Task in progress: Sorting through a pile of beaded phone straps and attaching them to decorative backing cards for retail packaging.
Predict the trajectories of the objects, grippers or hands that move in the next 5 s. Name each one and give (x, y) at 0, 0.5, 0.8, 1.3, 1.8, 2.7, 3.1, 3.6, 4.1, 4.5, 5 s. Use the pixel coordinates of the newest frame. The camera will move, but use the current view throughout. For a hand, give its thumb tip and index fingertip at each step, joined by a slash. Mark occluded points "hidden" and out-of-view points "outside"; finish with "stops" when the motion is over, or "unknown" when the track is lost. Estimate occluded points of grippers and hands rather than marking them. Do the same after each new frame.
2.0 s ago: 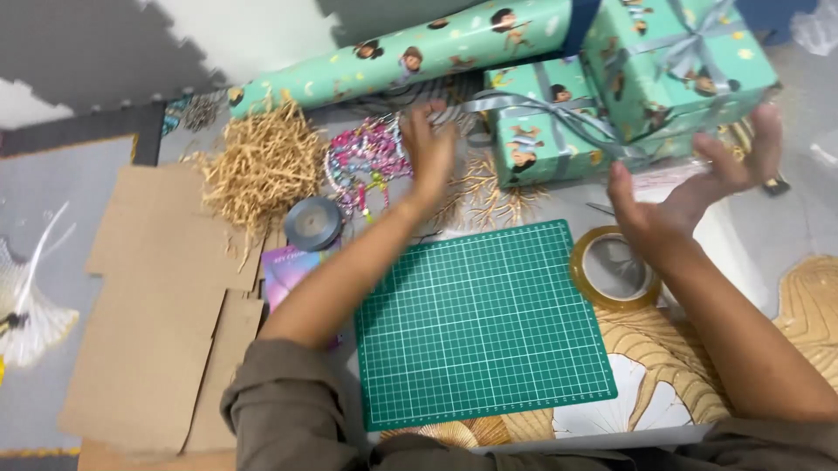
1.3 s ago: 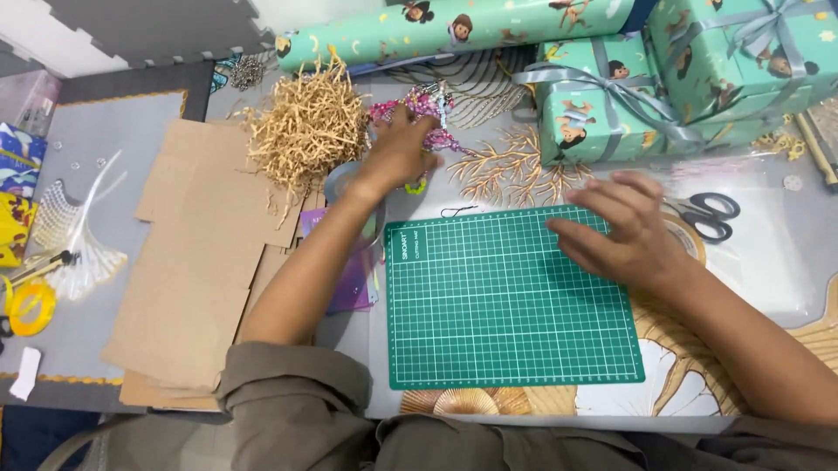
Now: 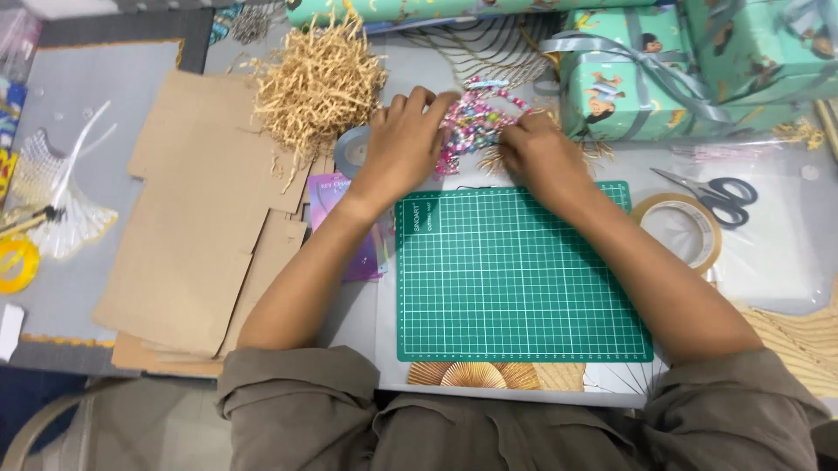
blue-grey ribbon spool: (351, 152) (372, 148) (372, 148) (432, 178) (443, 134) (470, 101) (496, 114) (432, 48) (423, 73) stops
clump of shredded kraft paper: (318, 86) (318, 86) (318, 86) (318, 86) (318, 86) (318, 86) (318, 86) (318, 86) (340, 70) (356, 57) (362, 64)
left hand: (443, 132)/(456, 99) (380, 180)/(372, 167) (385, 174)/(367, 130) (436, 218)/(452, 142) (425, 127)/(420, 119) (425, 87)/(450, 81) (477, 120)/(486, 106) (474, 58)/(437, 6) (375, 102)/(283, 29) (388, 83)/(311, 17) (412, 131)/(416, 128)
right hand: (505, 153)/(502, 140) (476, 190)/(471, 180) (465, 201)/(460, 193) (453, 198)/(455, 120) (488, 150)/(468, 133) (515, 130)/(499, 129) (514, 127)/(510, 129) (471, 172)/(493, 131) (458, 198)/(461, 167) (464, 196)/(460, 174) (461, 207)/(456, 198)

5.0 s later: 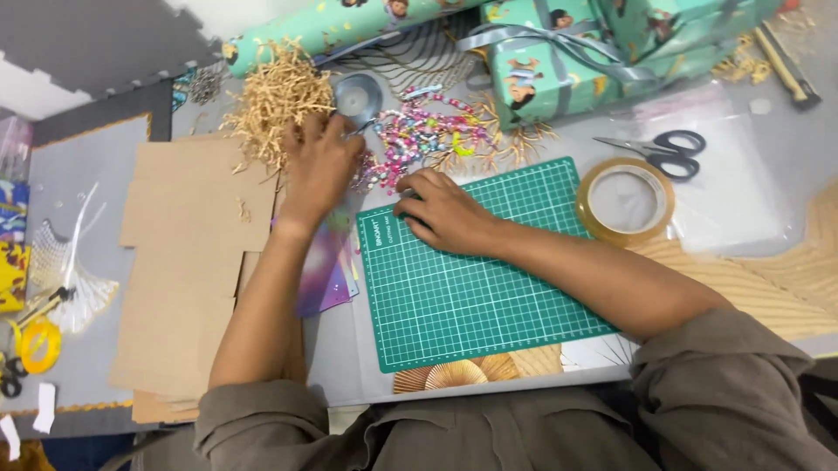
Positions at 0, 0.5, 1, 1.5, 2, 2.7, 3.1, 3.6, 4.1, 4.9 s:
roll of clear packing tape: (625, 200) (625, 200) (609, 207) (585, 145) (545, 157) (543, 164) (563, 160) (572, 160) (584, 162) (606, 169)
black-handled scissors: (661, 152) (661, 152) (661, 152) (661, 152) (661, 152) (661, 152) (661, 152) (661, 152) (634, 208) (691, 137)
stack of clear plastic bags: (714, 177) (714, 177) (714, 177) (714, 177) (700, 160) (707, 182) (665, 169) stops
left hand: (352, 157)/(356, 153) (383, 137)/(392, 105) (419, 201)/(416, 175) (490, 263)/(493, 215) (509, 154)/(507, 139) (526, 150)/(520, 144) (552, 159)/(539, 120) (561, 165)/(542, 123) (565, 171)/(550, 129) (568, 250)/(576, 198)
right hand: (407, 220)/(400, 212) (405, 218)/(397, 210) (611, 186)/(583, 174) (607, 128)/(614, 105) (594, 195)/(588, 144) (684, 133)/(676, 115) (710, 131)/(696, 130) (652, 184)/(649, 154) (667, 227)/(674, 208) (685, 163)/(706, 158)

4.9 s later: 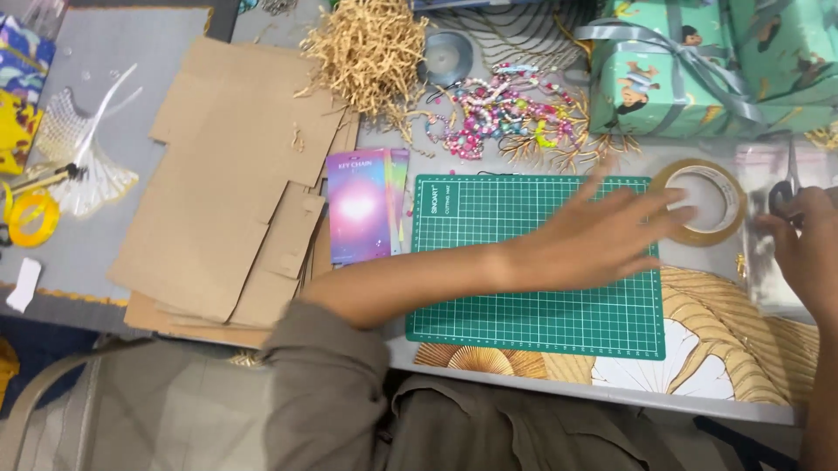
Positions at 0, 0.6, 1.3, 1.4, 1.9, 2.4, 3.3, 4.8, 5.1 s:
pile of beaded phone straps: (498, 115) (498, 115) (516, 102) (508, 103) (495, 113) (493, 118) (509, 108) (509, 113) (512, 118)
left hand: (657, 266)/(691, 215) (414, 185)/(397, 157) (418, 136)/(429, 122) (424, 131)/(430, 123) (494, 108)/(498, 90) (454, 109)/(462, 87) (509, 101)/(510, 104) (505, 111)/(492, 64) (507, 119)/(502, 80)
right hand: (761, 214)/(787, 215) (736, 201)/(754, 199) (475, 142)/(474, 130) (489, 120)/(484, 103) (514, 92)/(501, 63) (512, 113)/(513, 111) (542, 62)/(537, 68) (542, 77)/(558, 99) (548, 75)/(565, 98)

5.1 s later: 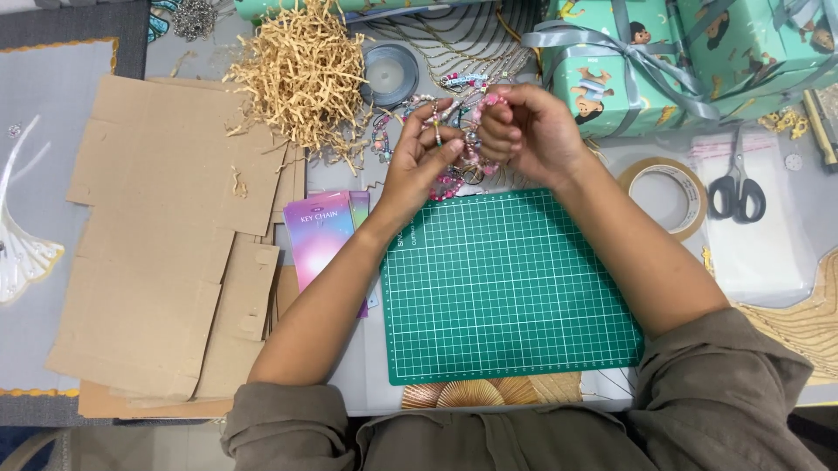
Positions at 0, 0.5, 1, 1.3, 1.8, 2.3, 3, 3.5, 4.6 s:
pile of beaded phone straps: (465, 137) (454, 135) (443, 133) (438, 131) (440, 128) (444, 123) (436, 125) (438, 128) (448, 129)
left hand: (459, 145)/(448, 101) (416, 98)/(397, 69) (409, 95)/(394, 72) (391, 93)/(381, 79) (414, 105)/(392, 76) (400, 100)/(381, 79) (403, 107)/(396, 96) (412, 109)/(369, 98) (406, 119)/(412, 126)
right hand: (495, 100)/(516, 124) (485, 89)/(490, 101) (434, 168)/(417, 162) (452, 126)/(415, 157) (465, 110)/(414, 136) (477, 109)/(440, 129) (465, 112)/(453, 87) (459, 112)/(457, 115) (477, 131)/(478, 129)

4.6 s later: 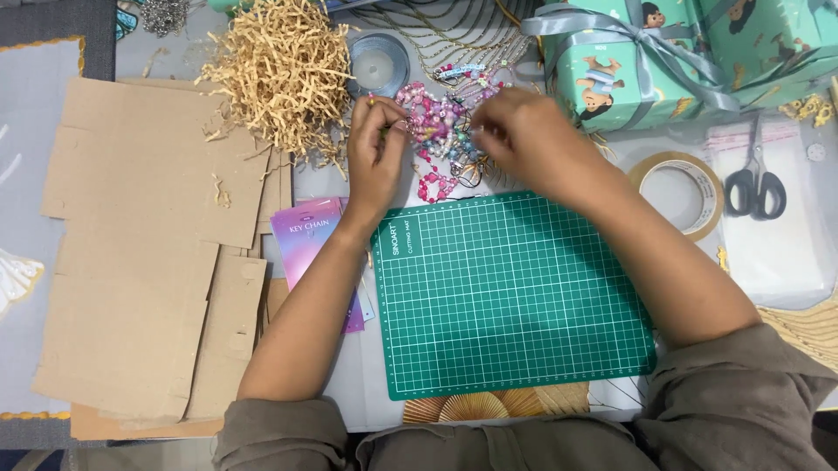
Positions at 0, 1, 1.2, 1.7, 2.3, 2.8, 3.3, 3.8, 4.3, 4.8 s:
left hand: (396, 124)/(404, 131) (437, 136)/(438, 127) (416, 124)/(425, 115) (403, 114)/(409, 109) (384, 109)/(388, 105) (361, 99)/(364, 93) (355, 94)/(360, 88) (345, 89)/(353, 83) (426, 130)/(419, 100) (430, 141)/(440, 125)
right hand: (474, 136)/(475, 132) (492, 92)/(480, 106) (499, 81)/(485, 97) (509, 79)/(458, 103) (419, 216)/(388, 207) (409, 212)/(391, 195) (388, 281)/(364, 238) (387, 275)/(360, 227) (504, 140)/(491, 136) (506, 145)/(490, 116)

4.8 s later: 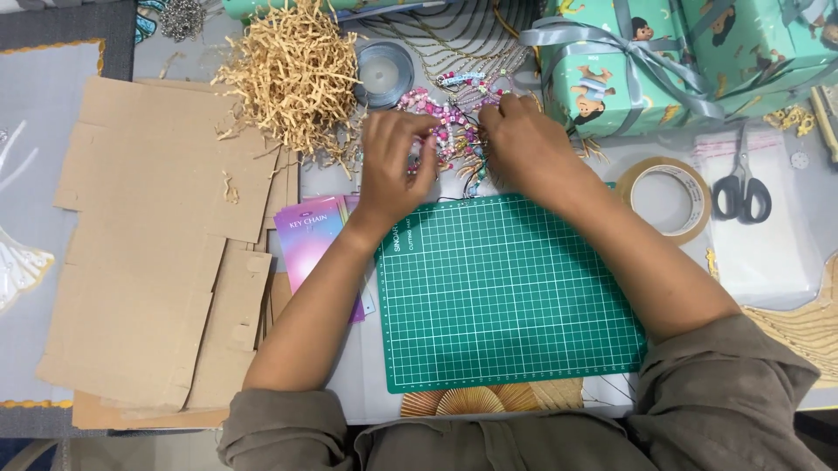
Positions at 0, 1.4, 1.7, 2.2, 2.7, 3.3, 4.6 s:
pile of beaded phone straps: (448, 131) (440, 138) (437, 134) (443, 136) (441, 135) (434, 136) (428, 138)
left hand: (432, 139)/(442, 124) (421, 123)/(420, 119) (407, 116)/(410, 115) (416, 125)/(423, 108) (438, 138)/(438, 131) (393, 111)/(395, 110) (373, 102)/(385, 101)
right hand: (504, 147)/(490, 120) (465, 103)/(459, 116) (490, 113)/(462, 77) (458, 109)/(467, 92) (467, 104)/(467, 94) (467, 106)/(455, 103) (449, 128)/(441, 101)

